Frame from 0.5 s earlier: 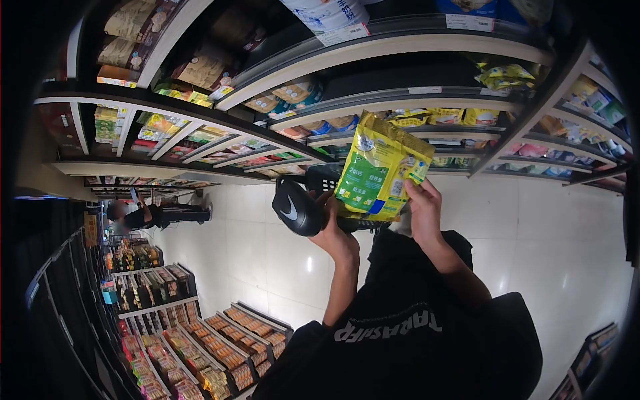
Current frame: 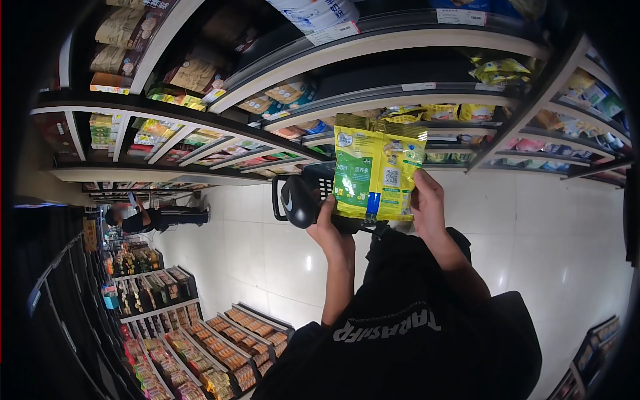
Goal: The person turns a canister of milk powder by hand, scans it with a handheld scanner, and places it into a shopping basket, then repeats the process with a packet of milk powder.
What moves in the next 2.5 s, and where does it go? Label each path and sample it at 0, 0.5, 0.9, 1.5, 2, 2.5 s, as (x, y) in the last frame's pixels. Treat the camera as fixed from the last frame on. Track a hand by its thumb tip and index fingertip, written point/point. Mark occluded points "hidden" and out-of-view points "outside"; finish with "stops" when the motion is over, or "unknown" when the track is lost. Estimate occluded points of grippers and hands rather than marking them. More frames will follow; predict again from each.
yellow-green milk powder packet: (378, 168) (374, 167) (385, 156) (388, 153) (378, 167) (358, 184)
black handheld scanner: (300, 202) (295, 203) (310, 196) (333, 196) (325, 189) (314, 199)
left hand: (331, 198)/(317, 189) (329, 200)/(316, 193) (345, 197)/(331, 185) (375, 199)/(356, 186) (368, 198)/(352, 187) (357, 200)/(339, 188)
right hand: (417, 174)/(405, 167) (412, 176)/(402, 171) (418, 170)/(407, 162) (415, 173)/(405, 166) (411, 171)/(407, 170) (393, 166)/(365, 170)

